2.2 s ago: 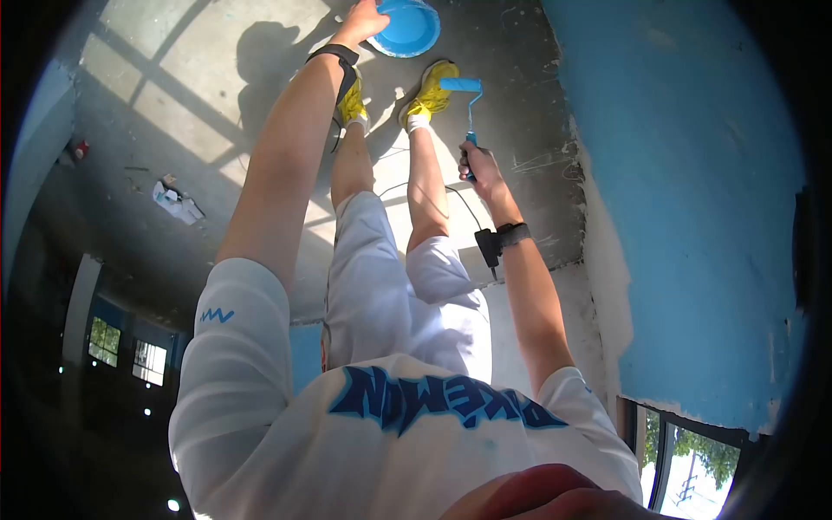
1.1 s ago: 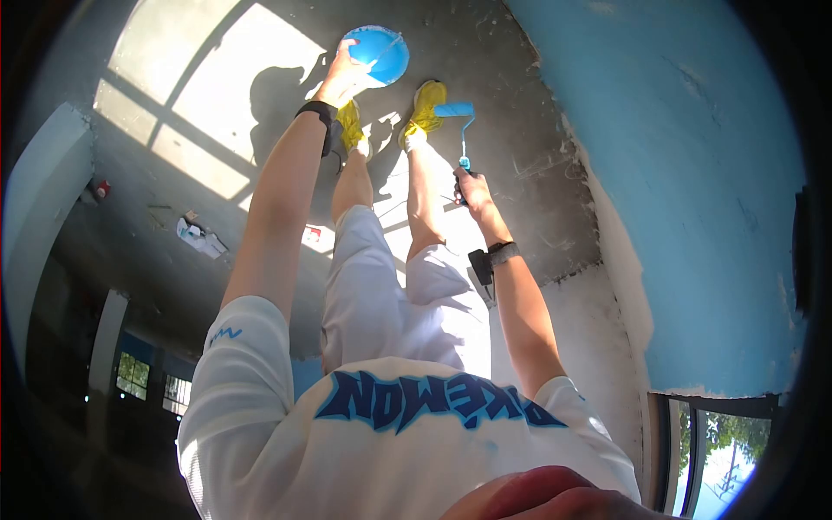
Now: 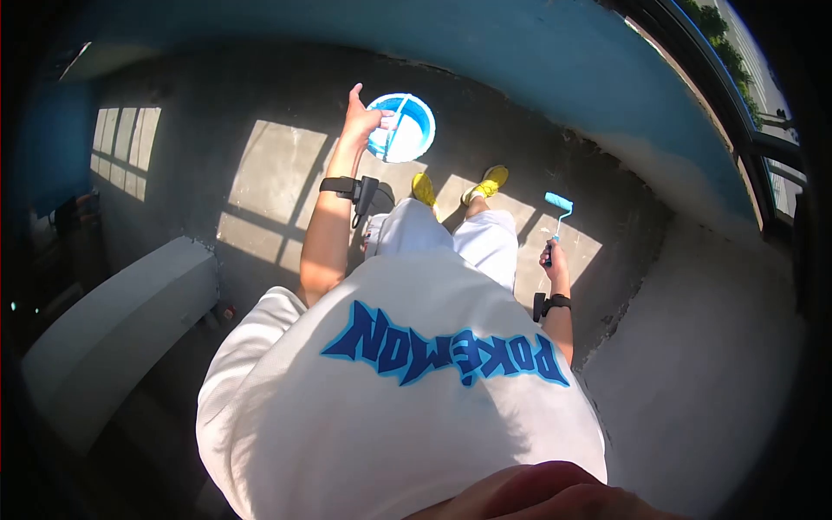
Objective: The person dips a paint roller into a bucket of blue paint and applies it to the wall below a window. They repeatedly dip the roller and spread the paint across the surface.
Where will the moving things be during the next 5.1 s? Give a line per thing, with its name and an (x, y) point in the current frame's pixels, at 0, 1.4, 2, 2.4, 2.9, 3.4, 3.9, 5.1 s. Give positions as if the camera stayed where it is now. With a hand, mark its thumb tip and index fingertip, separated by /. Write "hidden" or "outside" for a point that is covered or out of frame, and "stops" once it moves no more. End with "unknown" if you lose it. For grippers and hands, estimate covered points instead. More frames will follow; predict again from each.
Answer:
small blue paint bucket: (400, 127) (618, 236) (691, 262) (714, 287) (723, 279) (733, 267) (740, 270) (743, 266)
small blue paint roller: (559, 203) (630, 317) (684, 263) (699, 279) (717, 276) (715, 253) (721, 254) (741, 251)
left hand: (387, 116)/(362, 87) (642, 217)/(642, 189) (705, 249)/(712, 216) (730, 273)/(744, 249) (743, 266)/(748, 242) (749, 256)/(747, 236) (758, 257)/(753, 238) (760, 252)/(756, 234)
right hand: (551, 241)/(551, 246) (599, 348)/(595, 355) (665, 310)/(661, 320) (691, 293)/(692, 304) (702, 309)/(699, 316) (704, 308)/(706, 306) (714, 299)/(717, 298) (727, 296)/(728, 297)

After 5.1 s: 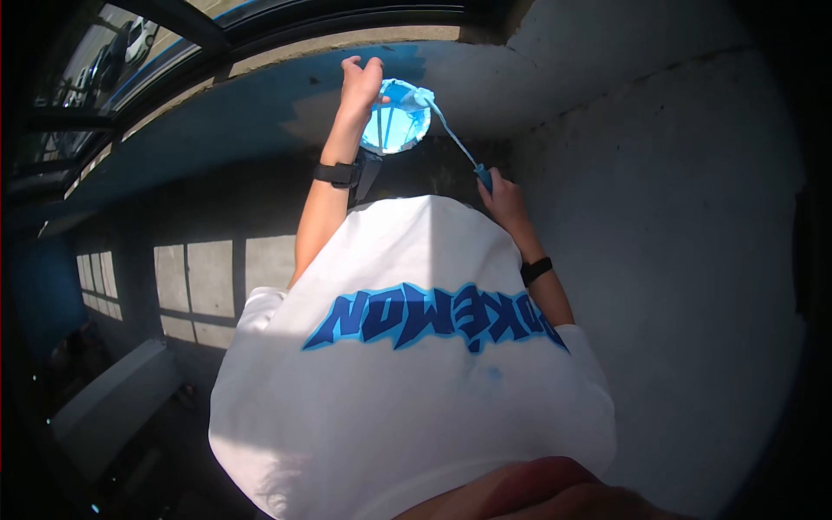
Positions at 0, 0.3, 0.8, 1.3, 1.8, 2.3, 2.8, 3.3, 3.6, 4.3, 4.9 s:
small blue paint bucket: (395, 117) (398, 117) (396, 119) (394, 120) (394, 120) (395, 118) (396, 117) (386, 127) (361, 139) (340, 149) (323, 179)
small blue paint roller: (415, 100) (417, 100) (417, 105) (422, 102) (418, 101) (416, 105) (417, 104) (416, 63) (454, 60) (541, 66) (408, 46)
left hand: (382, 63)/(361, 59) (383, 62)/(362, 57) (386, 64)/(366, 58) (386, 63)/(366, 59) (385, 64)/(366, 59) (386, 62)/(368, 57) (387, 60)/(368, 56) (367, 83)/(350, 81) (337, 99)/(320, 100) (309, 130)/(315, 132) (299, 167)/(305, 174)
right hand: (483, 182)/(492, 182) (481, 184)/(491, 182) (479, 186)/(489, 185) (477, 189)/(486, 187) (475, 187)/(484, 187) (474, 188)/(482, 187) (474, 184)/(483, 183) (475, 128)/(487, 129) (498, 122)/(510, 127) (555, 129)/(562, 137) (458, 101)/(469, 103)

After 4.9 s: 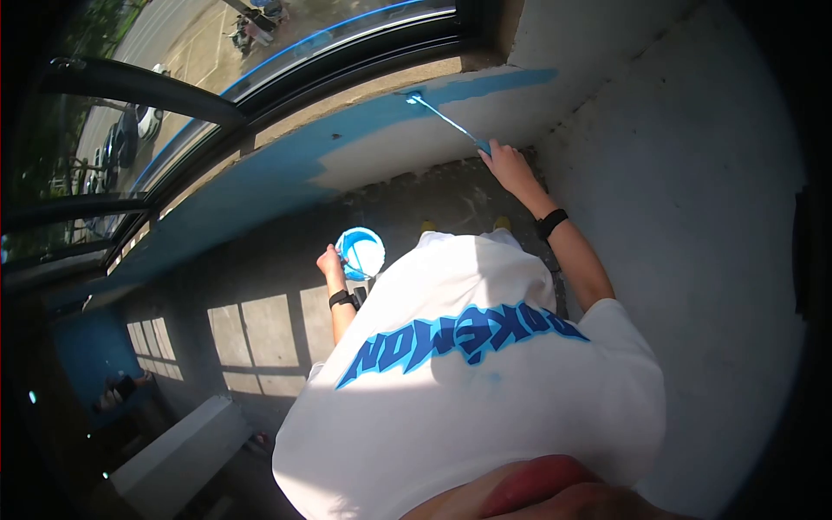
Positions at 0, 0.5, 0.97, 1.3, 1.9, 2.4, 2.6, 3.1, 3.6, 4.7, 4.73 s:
small blue paint bucket: (360, 253) (356, 264) (362, 255) (361, 255) (356, 254) (352, 252) (350, 253) (353, 250) (355, 261) (364, 283) (362, 281)
small blue paint roller: (415, 99) (447, 94) (556, 76) (604, 70) (553, 70) (598, 68) (569, 72) (568, 75) (596, 69) (571, 86) (570, 84)
left hand: (332, 245)/(340, 252) (332, 260)/(339, 263) (333, 258)/(341, 260) (333, 258)/(338, 258) (330, 258)/(333, 260) (322, 256)/(328, 257) (322, 258)/(326, 259) (325, 259)/(330, 259) (320, 274)/(328, 274) (330, 296)/(335, 297) (329, 294)/(334, 295)
right hand: (485, 153)/(497, 152) (511, 146)/(522, 147) (593, 144)/(601, 147) (610, 131)/(616, 140) (541, 138)/(546, 148) (570, 110)/(567, 123) (545, 121)/(544, 135) (586, 126)/(589, 144) (617, 93)/(621, 103) (588, 108)/(597, 113) (589, 107)/(599, 113)

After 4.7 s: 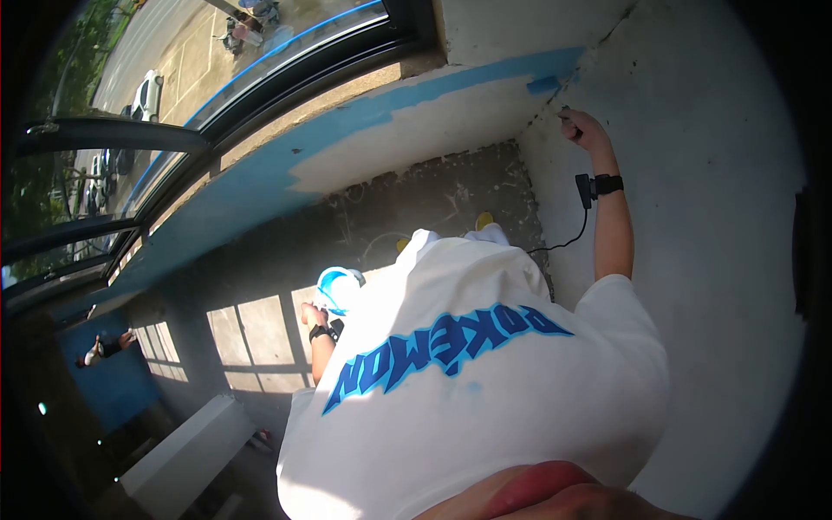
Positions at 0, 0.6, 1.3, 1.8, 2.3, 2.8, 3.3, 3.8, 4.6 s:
small blue paint bucket: (339, 290) (325, 292) (326, 307) (329, 314) stops
small blue paint roller: (542, 84) (526, 89) (516, 73) (485, 86) (468, 108) (456, 82) (445, 115) (397, 103) (387, 130)
left hand: (308, 304)/(313, 304) (289, 303)/(296, 303) (291, 321)/(297, 319) (297, 326)/(301, 325) (294, 328)/(300, 326) (299, 325)/(303, 325) (301, 325)/(306, 324) (304, 324)/(313, 322) (308, 327)/(317, 323)
right hand: (564, 110)/(574, 116) (560, 113)/(566, 119) (562, 119)/(570, 127) (528, 126)/(535, 133) (500, 126)/(505, 131) (508, 132)/(517, 137) (473, 133)/(480, 140) (450, 148)/(458, 155) (410, 139)/(418, 142)

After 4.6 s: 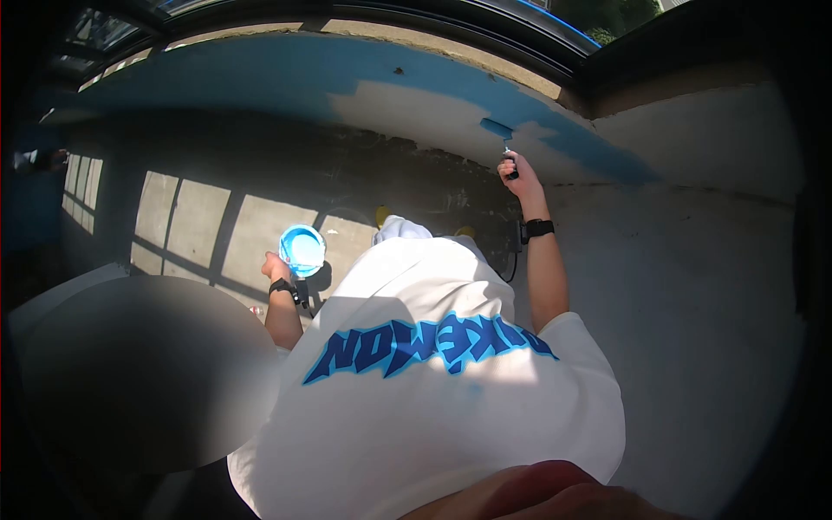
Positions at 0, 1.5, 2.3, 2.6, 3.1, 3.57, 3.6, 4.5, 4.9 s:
small blue paint bucket: (302, 250) (293, 247) (303, 239) (312, 239) (325, 242) (319, 247) (319, 248) (317, 253) (321, 244)
small blue paint roller: (497, 129) (487, 127) (586, 152) (555, 163) (584, 155) (517, 143) (512, 143) (556, 157) (579, 162)
left hand: (270, 253)/(281, 253) (261, 245)/(269, 249) (274, 238)/(279, 243) (279, 238)/(286, 241) (292, 241)/(296, 243) (286, 248)/(295, 252) (285, 248)/(294, 253) (285, 255)/(293, 259) (289, 240)/(293, 243)
right hand: (509, 151)/(516, 161) (485, 154)/(489, 163) (580, 202)/(581, 213) (554, 180)/(556, 188) (591, 204)/(593, 214) (532, 169)/(535, 175) (527, 165)/(530, 172) (568, 180)/(569, 186) (590, 203)/(590, 209)

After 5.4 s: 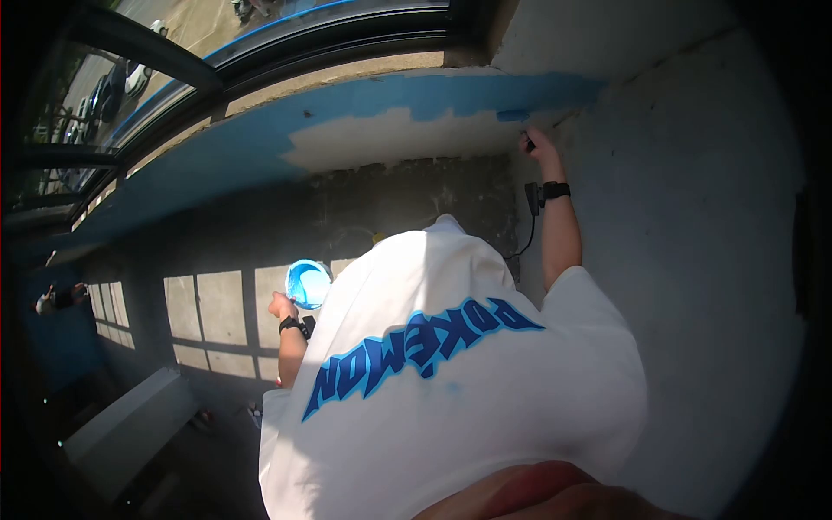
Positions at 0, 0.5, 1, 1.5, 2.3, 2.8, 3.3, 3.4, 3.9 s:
small blue paint bucket: (308, 283) (307, 288) (306, 289) (308, 306) (275, 345) (241, 348) (214, 310) (214, 295) (237, 236)
small blue paint roller: (512, 116) (543, 94) (530, 113) (453, 119) (260, 150) (258, 158) (247, 156) (252, 155) (281, 147)
left hand: (278, 292)/(287, 295) (278, 294)/(286, 296) (273, 302)/(280, 304) (276, 321)/(282, 322) (257, 354)/(264, 352) (225, 362)/(229, 360) (201, 315)/(206, 316) (201, 300)/(206, 302) (222, 241)/(226, 244)
right hand: (526, 126)/(527, 131) (581, 129)/(581, 131) (543, 130)/(542, 134) (482, 144)/(486, 149) (291, 168)/(297, 172) (275, 166)/(279, 168) (261, 183)/(263, 189) (266, 189)/(268, 198) (292, 196)/(294, 200)

